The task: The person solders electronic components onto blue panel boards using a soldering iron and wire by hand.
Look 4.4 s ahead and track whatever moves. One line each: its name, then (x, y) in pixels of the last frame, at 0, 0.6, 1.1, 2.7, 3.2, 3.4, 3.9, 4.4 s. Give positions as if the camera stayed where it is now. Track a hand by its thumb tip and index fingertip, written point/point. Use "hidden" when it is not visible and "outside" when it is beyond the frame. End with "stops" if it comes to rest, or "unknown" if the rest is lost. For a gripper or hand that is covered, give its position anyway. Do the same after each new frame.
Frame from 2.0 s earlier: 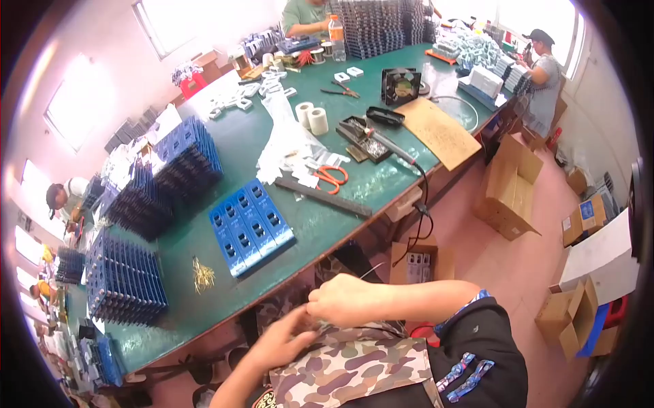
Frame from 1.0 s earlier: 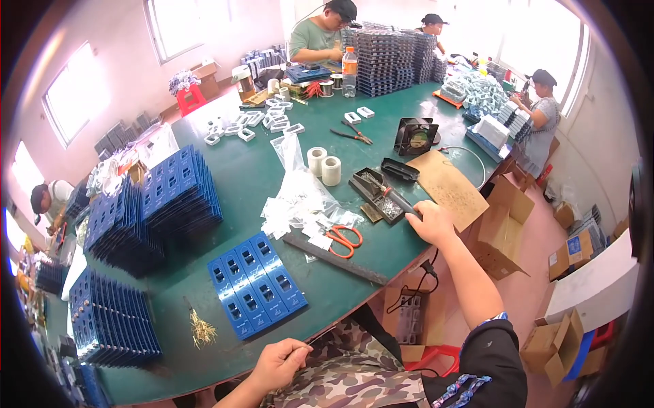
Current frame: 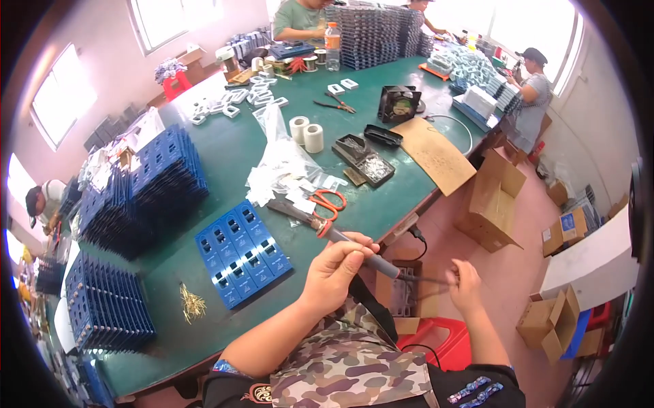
grey and red soldering iron: (342, 241) (354, 274) (381, 226) (397, 189) (403, 202) (385, 207) (422, 215) (414, 205)
left hand: (360, 255)/(370, 255) (367, 312)/(380, 313) (346, 294)/(358, 299) (307, 317)/(312, 320) (308, 319)/(313, 320) unknown
right hand: (450, 274)/(456, 262) (358, 317)/(380, 269) (390, 254)/(393, 242) (410, 184)/(412, 194) (414, 218)/(421, 206) (392, 218)/(390, 207) (440, 223)/(440, 218) (431, 210)/(428, 208)

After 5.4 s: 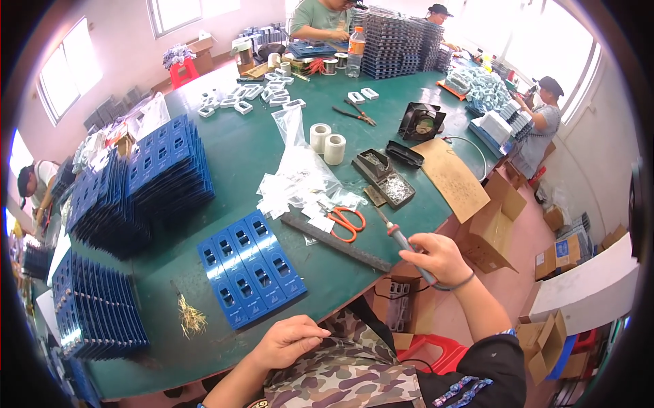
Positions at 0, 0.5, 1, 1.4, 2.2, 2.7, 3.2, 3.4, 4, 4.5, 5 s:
grey and red soldering iron: (402, 242) (438, 256) (412, 218) (429, 237) (421, 248) (363, 252) (348, 253) (346, 253) (344, 255) (348, 254) (345, 258)
thin solder wire: (332, 336) (317, 323) (290, 308) (268, 314) (270, 284) (280, 269) (283, 265) stops
left hand: (318, 341)/(327, 335) (303, 336)/(313, 327) (278, 327)/(285, 317) (256, 315)/(259, 309) (261, 299)/(263, 291) (268, 286)/(272, 275) (271, 281)/(277, 269) stops
right hand: (416, 260)/(406, 256) (462, 268)/(455, 252) (418, 231)/(422, 220) (442, 242)/(443, 239) (434, 258)/(433, 243) (367, 256)/(372, 247) (351, 255)/(353, 247) (349, 255)/(351, 249) (346, 256)/(350, 249) (352, 255)/(353, 248) (347, 262)/(349, 252)

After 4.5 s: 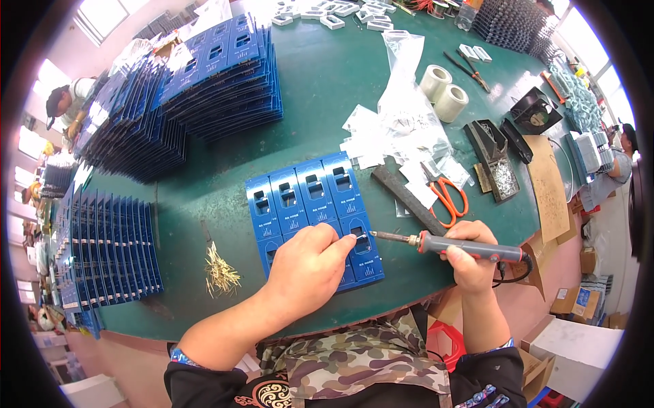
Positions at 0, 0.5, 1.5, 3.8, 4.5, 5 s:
grey and red soldering iron: (442, 245) (437, 249) (435, 250) (440, 261) (412, 268) (420, 252)
thin solder wire: (360, 237) (362, 238) (361, 237) (366, 250) (385, 304) (326, 251)
left hand: (338, 255)/(351, 239) (338, 256)/(352, 243) (338, 256)/(352, 241) (347, 264)/(358, 254) (369, 314)/(373, 306) (309, 271)/(314, 259)
right hand: (447, 249)/(450, 240) (438, 255)/(444, 243) (436, 257)/(442, 245) (441, 269)/(448, 256) (403, 301)/(415, 264) (423, 273)/(422, 242)

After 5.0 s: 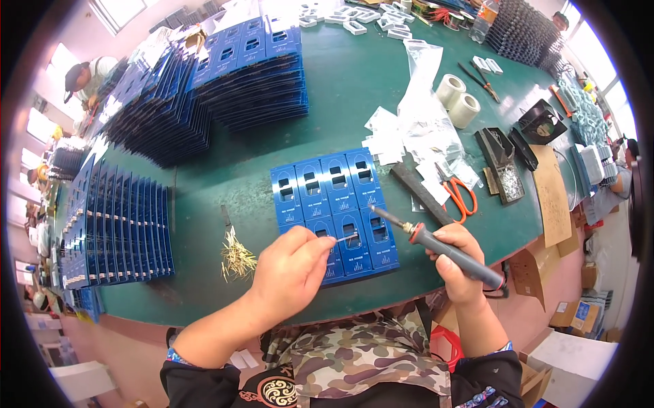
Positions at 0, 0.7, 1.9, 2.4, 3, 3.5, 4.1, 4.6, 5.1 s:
grey and red soldering iron: (432, 243) (424, 246) (428, 248) (427, 249) (427, 249) (429, 249) (426, 251) (435, 258) (430, 258)
right hand: (435, 262)/(435, 234) (426, 251)/(427, 239) (429, 254)/(428, 243) (429, 255)/(428, 243) (429, 255)/(429, 242) (431, 255)/(431, 242) (427, 258)/(426, 243) (440, 264)/(436, 249) (434, 265)/(432, 250)

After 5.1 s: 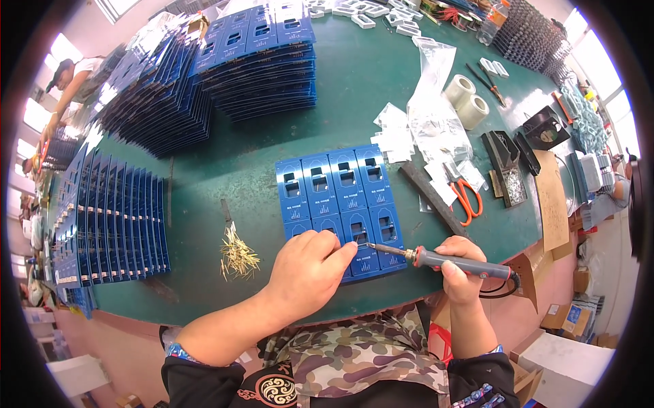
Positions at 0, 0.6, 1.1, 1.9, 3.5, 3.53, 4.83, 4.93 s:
grey and red soldering iron: (437, 259) (438, 260) (438, 262) (446, 257) (413, 249) stops
thin solder wire: (362, 245) (363, 245) (362, 246) (360, 248) (326, 237) stops
right hand: (441, 266)/(439, 252) (444, 265)/(440, 251) (442, 267)/(439, 254) (453, 266)/(448, 250) (412, 255)/(414, 242) stops

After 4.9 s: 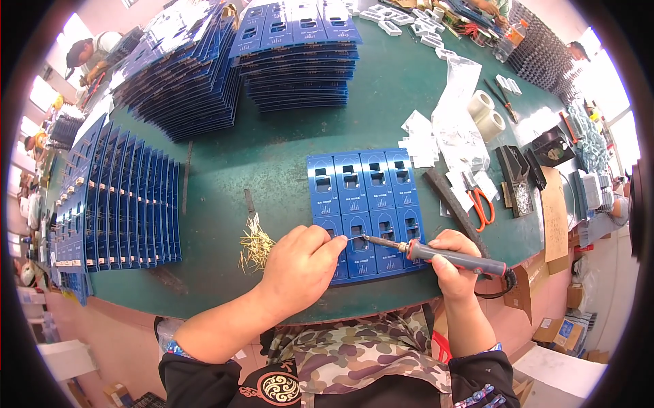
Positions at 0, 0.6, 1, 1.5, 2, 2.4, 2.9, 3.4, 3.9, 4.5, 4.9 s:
grey and red soldering iron: (433, 254) (438, 260) (435, 261) (436, 262) (436, 263) (436, 264) (435, 264) (421, 257) (411, 253) stops
thin solder wire: (354, 238) (357, 243) (359, 247) (359, 248) (360, 247) (360, 249) (360, 250) (331, 239) stops
left hand: (331, 254)/(343, 240) (334, 259)/(345, 247) (336, 261)/(349, 250) (336, 262)/(350, 251) (337, 263)/(351, 250) (337, 263)/(352, 254) (336, 264)/(351, 253) (311, 255)/(321, 243) stops

